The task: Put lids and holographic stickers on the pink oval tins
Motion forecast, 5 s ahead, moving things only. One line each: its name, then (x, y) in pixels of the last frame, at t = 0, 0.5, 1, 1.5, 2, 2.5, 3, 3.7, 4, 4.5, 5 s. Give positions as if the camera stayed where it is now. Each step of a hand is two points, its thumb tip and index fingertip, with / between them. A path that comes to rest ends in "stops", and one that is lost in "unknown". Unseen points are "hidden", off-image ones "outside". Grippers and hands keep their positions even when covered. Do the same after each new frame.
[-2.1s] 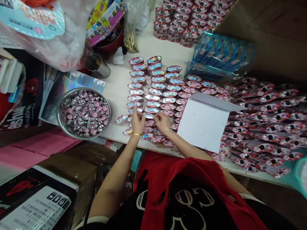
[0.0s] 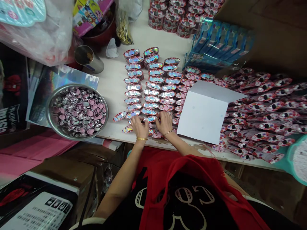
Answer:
white-backed sticker sheet: (203, 114) (205, 113) (204, 118) (200, 124) (206, 120) (208, 120) (206, 117) stops
oval holographic sticker: hidden hidden hidden hidden hidden hidden (154, 124) (146, 125) stops
oval holographic sticker: hidden hidden hidden hidden hidden hidden hidden hidden (148, 132) (160, 134) (160, 134)
left hand: (146, 120)/(143, 119) (180, 80)/(178, 79) (191, 99)/(190, 99) (191, 99)/(193, 99) (191, 95)/(197, 82) (195, 102)/(193, 86) (149, 125)/(138, 117) (143, 126)/(135, 119) (142, 129)/(138, 127) (154, 134)/(152, 136) (153, 134)/(149, 130)
right hand: (157, 118)/(157, 116) (212, 93)/(209, 90) (204, 101)/(204, 95) (199, 93)/(195, 96) (202, 93)/(199, 95) (208, 93)/(206, 93) (159, 121)/(161, 125) (152, 125)/(151, 123) (155, 121)/(156, 115) (165, 132)/(167, 135) (166, 133)/(164, 128)

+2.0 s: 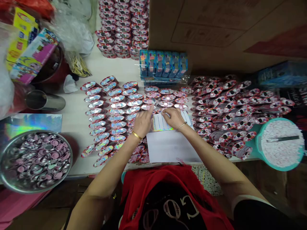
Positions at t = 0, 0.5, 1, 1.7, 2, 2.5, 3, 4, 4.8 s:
oval holographic sticker: hidden hidden hidden hidden (116, 167) (133, 162) (135, 160) hidden hidden
left hand: (152, 117)/(153, 105) (150, 129)/(142, 116) (115, 159)/(103, 152) (115, 156)/(106, 151) (108, 165)/(104, 164) (127, 163)/(126, 165) (128, 161)/(123, 158) (118, 146)/(116, 138) (151, 117)/(152, 115)
right hand: (162, 113)/(162, 114) (167, 111)/(167, 110) (126, 152)/(130, 153) (125, 152)/(125, 150) (121, 153)/(124, 143) (137, 158)/(141, 160) (141, 157)/(138, 152) (137, 125)/(137, 110) (158, 115)/(157, 117)

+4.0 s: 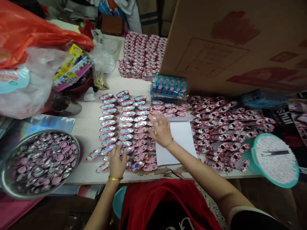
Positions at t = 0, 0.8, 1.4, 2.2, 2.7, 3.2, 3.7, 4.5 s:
white-backed sticker sheet: (177, 141) (177, 143) (185, 145) (190, 145) stops
oval holographic sticker: hidden hidden hidden hidden hidden hidden (142, 159) (143, 149)
left hand: (126, 149)/(125, 142) (158, 125)/(158, 124) (162, 135)/(162, 132) (153, 136)/(141, 125) (138, 156)/(126, 149) (139, 159)/(130, 151) (135, 160)/(132, 159) (137, 153)/(133, 152)
right hand: (147, 129)/(149, 116) (164, 124)/(163, 126) (170, 121)/(169, 123) (172, 125)/(173, 121) (148, 151)/(149, 154) (148, 155)/(149, 156) (145, 150)/(146, 146) (148, 147)/(147, 142)

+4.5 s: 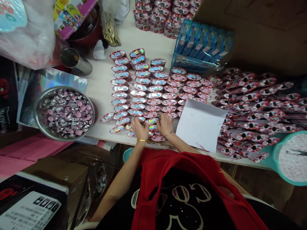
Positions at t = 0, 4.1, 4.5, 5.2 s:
steel bowl of pink lids: (66, 114) (66, 114) (66, 114) (78, 112)
holographic sticker sheet: (52, 82) (48, 105) (42, 106) (49, 112)
left hand: (146, 123)/(142, 121) (34, 129)/(37, 132) (31, 130)/(28, 134) (29, 131)/(33, 134)

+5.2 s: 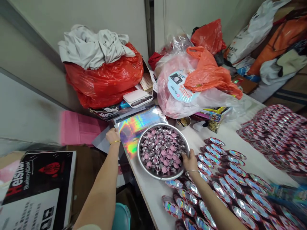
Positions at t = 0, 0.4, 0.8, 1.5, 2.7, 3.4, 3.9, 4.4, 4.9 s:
steel bowl of pink lids: (163, 151) (172, 144) (172, 144) (173, 144) (171, 145) (208, 162) stops
holographic sticker sheet: (139, 127) (139, 130) (140, 129) (141, 129) (100, 110) hidden hidden hidden hidden
left hand: (119, 128)/(118, 131) (120, 129)/(118, 132) (124, 130)/(122, 133) (121, 130)/(119, 131) (42, 127)/(51, 127) unknown
right hand: (183, 151)/(186, 153) (187, 153)/(191, 153) (187, 153)/(191, 153) (188, 153)/(193, 154) (186, 151)/(198, 147) unknown

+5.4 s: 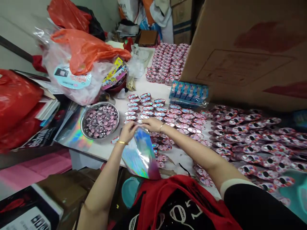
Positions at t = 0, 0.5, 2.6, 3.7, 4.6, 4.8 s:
holographic sticker sheet: (141, 153) (150, 152) (140, 149) stops
oval holographic sticker: hidden hidden (149, 122) (172, 114) (176, 110) (176, 110)
left hand: (139, 126)/(138, 127) (150, 122)/(150, 119) (151, 124)/(141, 116) (168, 113)/(164, 103) (173, 105)/(170, 107) (173, 106)/(170, 108)
right hand: (140, 126)/(145, 128) (152, 120)/(153, 125) (163, 119)/(157, 126) (176, 114)/(175, 115) (187, 105)/(182, 108) (179, 107)/(179, 111)

